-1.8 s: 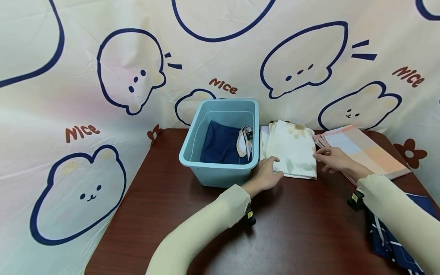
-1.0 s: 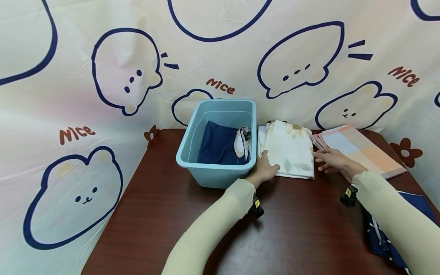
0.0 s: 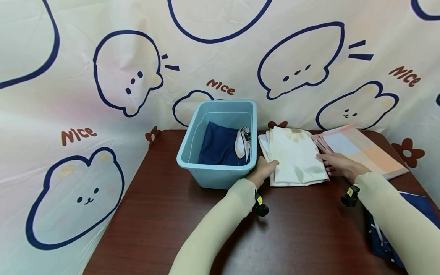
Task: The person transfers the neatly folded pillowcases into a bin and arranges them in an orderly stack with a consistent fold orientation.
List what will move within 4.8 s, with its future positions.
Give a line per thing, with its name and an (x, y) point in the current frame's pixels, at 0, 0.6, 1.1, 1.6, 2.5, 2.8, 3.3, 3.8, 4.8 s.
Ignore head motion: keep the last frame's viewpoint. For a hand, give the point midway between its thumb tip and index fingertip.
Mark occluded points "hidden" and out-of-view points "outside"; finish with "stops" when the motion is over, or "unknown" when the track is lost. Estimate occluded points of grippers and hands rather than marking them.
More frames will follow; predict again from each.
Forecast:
folded white floral pillowcases: (296, 156) (298, 159) (299, 161) (299, 162) (303, 161) (305, 158) (308, 156) (311, 153) (314, 147)
left hand: (265, 158) (270, 159) (269, 161) (272, 159) (277, 159) (279, 157) (281, 155) (283, 152) (285, 146)
right hand: (313, 158) (311, 162) (314, 159) (314, 160) (318, 155) (320, 154) (322, 152) (328, 149) (329, 141)

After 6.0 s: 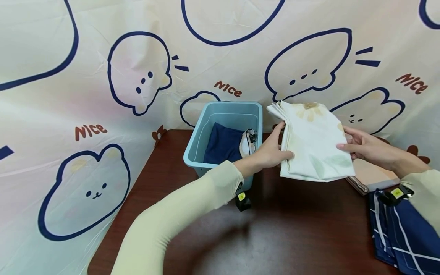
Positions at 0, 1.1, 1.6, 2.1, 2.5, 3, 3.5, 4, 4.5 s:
folded white floral pillowcases: (314, 141) (296, 137) (287, 135) (279, 134) (271, 133) (262, 132) (257, 131) (252, 130) (246, 128)
left hand: (284, 137) (267, 131) (260, 129) (251, 127) (244, 126) (237, 125) (232, 124) (228, 123) (223, 120)
right hand: (330, 135) (313, 131) (306, 129) (296, 128) (288, 127) (280, 128) (275, 128) (269, 127) (265, 124)

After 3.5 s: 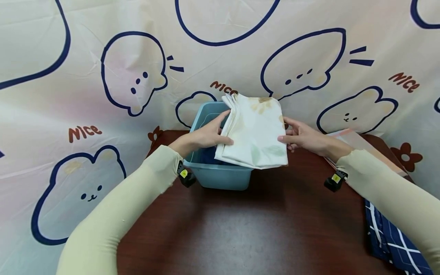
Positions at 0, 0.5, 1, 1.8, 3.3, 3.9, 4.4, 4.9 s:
folded white floral pillowcases: (253, 131) (248, 129) (242, 127) (234, 127) (223, 130) (223, 135) stops
left hand: (228, 124) (224, 123) (219, 120) (211, 118) (200, 122) (201, 129) (203, 131) (204, 132)
right hand: (271, 127) (265, 127) (261, 123) (253, 122) (240, 124) (240, 128) (240, 130) (240, 131)

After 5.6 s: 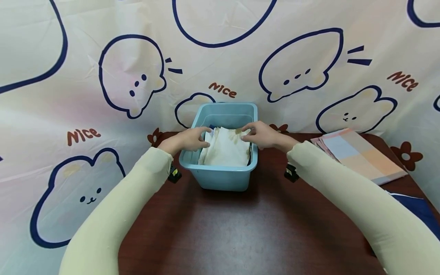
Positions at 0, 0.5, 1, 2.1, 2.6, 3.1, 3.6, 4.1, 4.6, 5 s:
left hand: (207, 138) (207, 135) (210, 135) (224, 142) (230, 146) (233, 148) (239, 152) (252, 153) (264, 153) (277, 158)
right hand: (236, 135) (243, 131) (247, 133) (264, 142) (272, 144) (277, 146) (283, 147) (290, 147) (299, 147) (306, 144)

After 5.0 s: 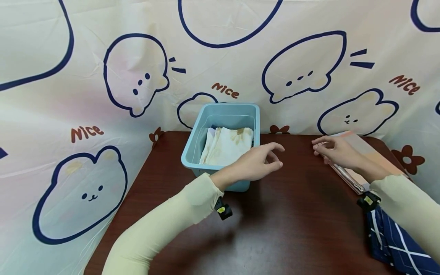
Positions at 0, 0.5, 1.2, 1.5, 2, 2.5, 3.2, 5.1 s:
folded pink and orange plaid pillowcases: (363, 156) (363, 156) (363, 156) (363, 156) (363, 156) (354, 156) (342, 157) hidden
left hand: (279, 158) (289, 167) (292, 175) (291, 180) (293, 186) (291, 187) (288, 183) (298, 172)
right hand: (308, 145) (314, 148) (321, 153) (328, 157) unknown

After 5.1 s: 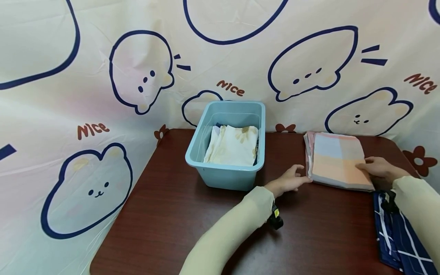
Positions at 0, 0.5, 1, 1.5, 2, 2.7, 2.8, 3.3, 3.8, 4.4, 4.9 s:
folded pink and orange plaid pillowcases: hidden (333, 163) (329, 166) (322, 173) (321, 176) (319, 180) stops
left hand: (304, 173) (298, 169) (293, 169) (292, 174) (292, 176) (288, 173) stops

